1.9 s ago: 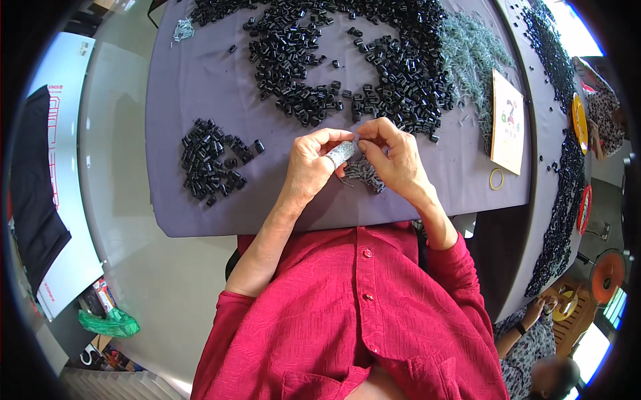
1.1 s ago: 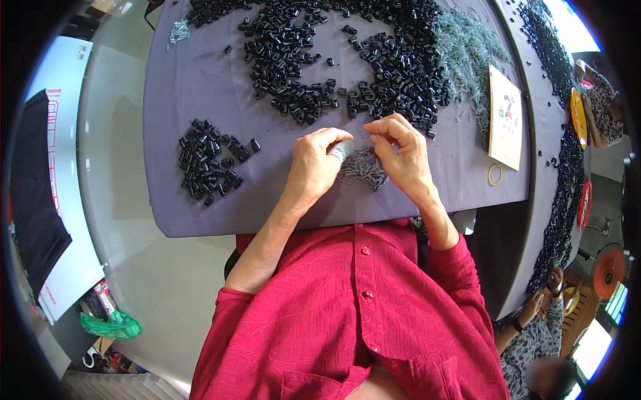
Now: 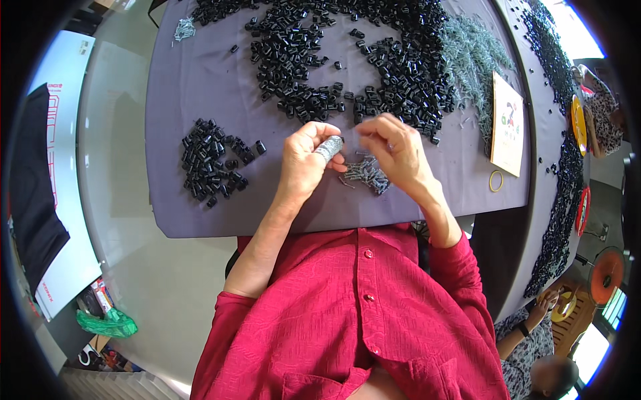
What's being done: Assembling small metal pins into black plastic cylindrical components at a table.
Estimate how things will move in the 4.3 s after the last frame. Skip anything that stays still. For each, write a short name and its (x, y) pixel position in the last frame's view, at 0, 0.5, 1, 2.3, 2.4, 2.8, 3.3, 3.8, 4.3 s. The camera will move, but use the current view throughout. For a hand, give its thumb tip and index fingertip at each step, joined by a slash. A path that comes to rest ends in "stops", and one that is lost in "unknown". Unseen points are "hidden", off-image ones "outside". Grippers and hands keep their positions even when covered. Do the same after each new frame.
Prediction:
black plastic cylindrical piece: (342, 139) (335, 136) (339, 134) (334, 138) hidden hidden hidden hidden (273, 145)
left hand: (336, 139)/(340, 134) (330, 139)/(332, 130) (332, 139)/(333, 129) (328, 143)/(333, 133) (328, 146)/(330, 136) (316, 152)/(323, 146) (326, 153)/(323, 155) (326, 152)/(329, 144) (277, 148)/(272, 137)
right hand: (366, 141)/(360, 128) (365, 128)/(363, 120) (365, 121)/(357, 110) (342, 148)/(331, 135) (342, 152)/(330, 135) (339, 153)/(330, 141) (341, 154)/(333, 148) (359, 129)/(353, 121) (363, 157)/(364, 159)

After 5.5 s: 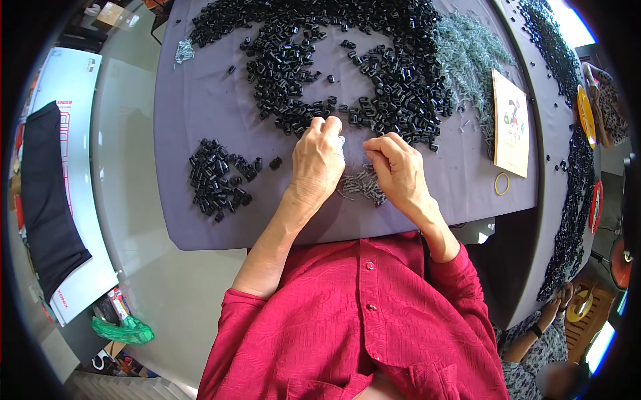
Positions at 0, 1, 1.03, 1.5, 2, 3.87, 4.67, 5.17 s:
black plastic piece: hidden (341, 146) (344, 144) (355, 136) stops
small metal pin: hidden (357, 146) (360, 145) (370, 147) (367, 150) hidden hidden (341, 138)
left hand: (336, 137)/(335, 129) (335, 150)/(341, 138) (337, 148)/(344, 138) (334, 130)/(330, 116) (328, 133)/(327, 121) (279, 122)/(278, 114) (308, 119)/(307, 112) (319, 132)/(328, 127)
right hand: (373, 154)/(369, 147) (358, 152)/(357, 143) (362, 152)/(361, 143) (375, 152)/(373, 146) (374, 154)/(370, 148) (372, 157)/(366, 151) (371, 159)/(364, 153) (346, 142)/(344, 135)

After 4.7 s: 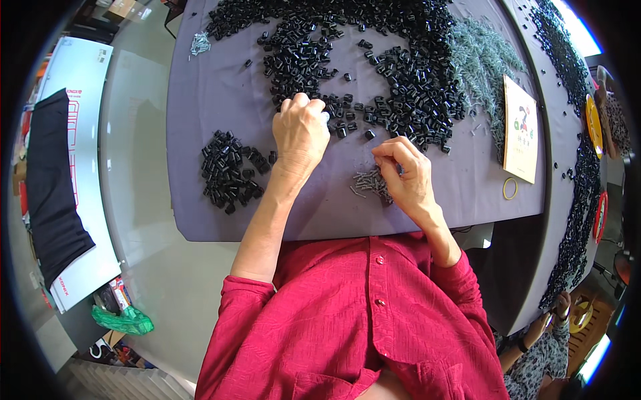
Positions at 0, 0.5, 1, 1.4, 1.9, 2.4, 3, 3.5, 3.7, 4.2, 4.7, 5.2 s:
black plastic piece: (369, 134) (369, 134) (369, 134) (369, 134) (369, 134) (368, 132) (363, 149) (355, 151) (353, 150) (366, 153) hidden hidden
small metal pin: hidden (356, 135) (358, 143) (362, 156) (357, 156) (355, 146) hidden hidden hidden hidden hidden hidden
black plastic piece: hidden (343, 131) (356, 143) (354, 144) (352, 145) (350, 147) (354, 148) hidden hidden hidden hidden hidden
left hand: (323, 116)/(322, 109) (334, 128)/(343, 124) (348, 142)/(356, 142) (352, 155)/(359, 154) (349, 154)/(354, 157) (341, 147)/(348, 149) (343, 151)/(351, 151) (345, 148)/(353, 151) (345, 146)/(353, 149) (355, 146)/(366, 149) (350, 155)/(353, 153) (359, 157)/(358, 159)
right hand: (385, 158)/(378, 151) (360, 140)/(359, 133) (367, 145)/(363, 138) (364, 159)/(370, 150) (359, 161)/(365, 152) (375, 138)/(370, 127) (367, 151)/(363, 143) (358, 154)/(356, 150) (356, 153)/(353, 149) (369, 155)/(365, 135) (364, 164)/(347, 142) (369, 160)/(365, 153)

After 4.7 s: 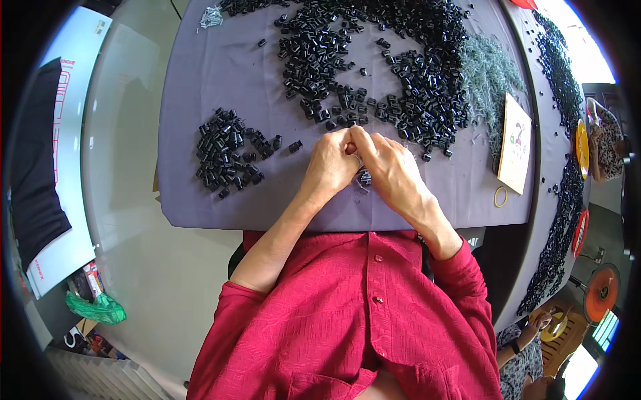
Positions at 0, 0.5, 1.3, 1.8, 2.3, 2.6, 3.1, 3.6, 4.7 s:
left hand: (355, 149)/(359, 147) (364, 151)/(363, 154) (363, 152)/(359, 157) (283, 145)/(282, 128) (278, 143)/(277, 131) (293, 144)/(291, 140) (322, 127)/(320, 120) (348, 111)/(350, 103) (323, 119)/(320, 107)
right hand: (370, 159)/(357, 135) (375, 155)/(372, 149) (376, 157)/(378, 157) (313, 147)/(316, 141) (349, 149)/(350, 144) (401, 163)/(399, 164) (397, 157)/(399, 154) (395, 156)/(393, 146) (396, 158)/(392, 147)

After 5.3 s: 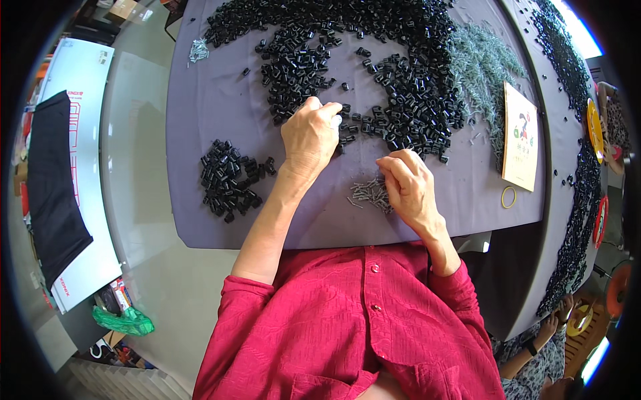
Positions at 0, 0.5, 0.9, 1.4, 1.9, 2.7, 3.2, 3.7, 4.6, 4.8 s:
black plastic piece: hidden hidden hidden (353, 152) (350, 163) (322, 153) (327, 151) (334, 152) (336, 158) hidden
small metal pin: hidden (373, 160) (370, 151) (356, 155) (354, 165) (328, 151) hidden hidden hidden hidden
black plastic piece: hidden hidden hidden hidden hidden (344, 132) (343, 144) (343, 152) (339, 159) (339, 158)
left hand: (336, 118)/(338, 108) (334, 119)/(336, 114) (326, 118)/(333, 111) (342, 151)/(349, 142) (344, 162)/(348, 156) (314, 154)/(316, 148) (320, 154)/(321, 146) (328, 155)/(329, 146) (328, 160)/(332, 153) (330, 161)/(335, 153)
right hand: (387, 173)/(383, 163) (382, 170)/(378, 160) (378, 160)/(375, 151) (364, 159)/(358, 150) (361, 166)/(354, 154) (353, 129)/(347, 125) (353, 149)/(343, 138) (351, 155)/(343, 146) (347, 163)/(338, 156) (345, 160)/(337, 153)

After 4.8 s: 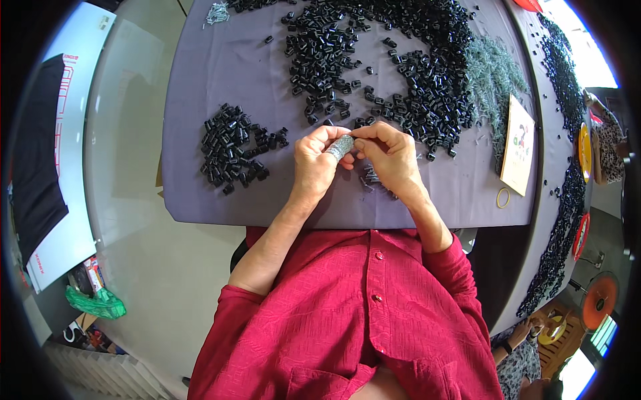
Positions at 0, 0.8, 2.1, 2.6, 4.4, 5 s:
left hand: (344, 141)/(350, 133) (337, 151)/(337, 150) (328, 151)/(327, 150) (317, 119)/(317, 112) (347, 106)/(356, 98) (373, 128)/(378, 113)
right hand: (360, 142)/(353, 134) (344, 161)/(338, 143) (412, 155)/(408, 148) (404, 160)/(406, 160) (384, 116)/(384, 111) (384, 116)/(381, 111)

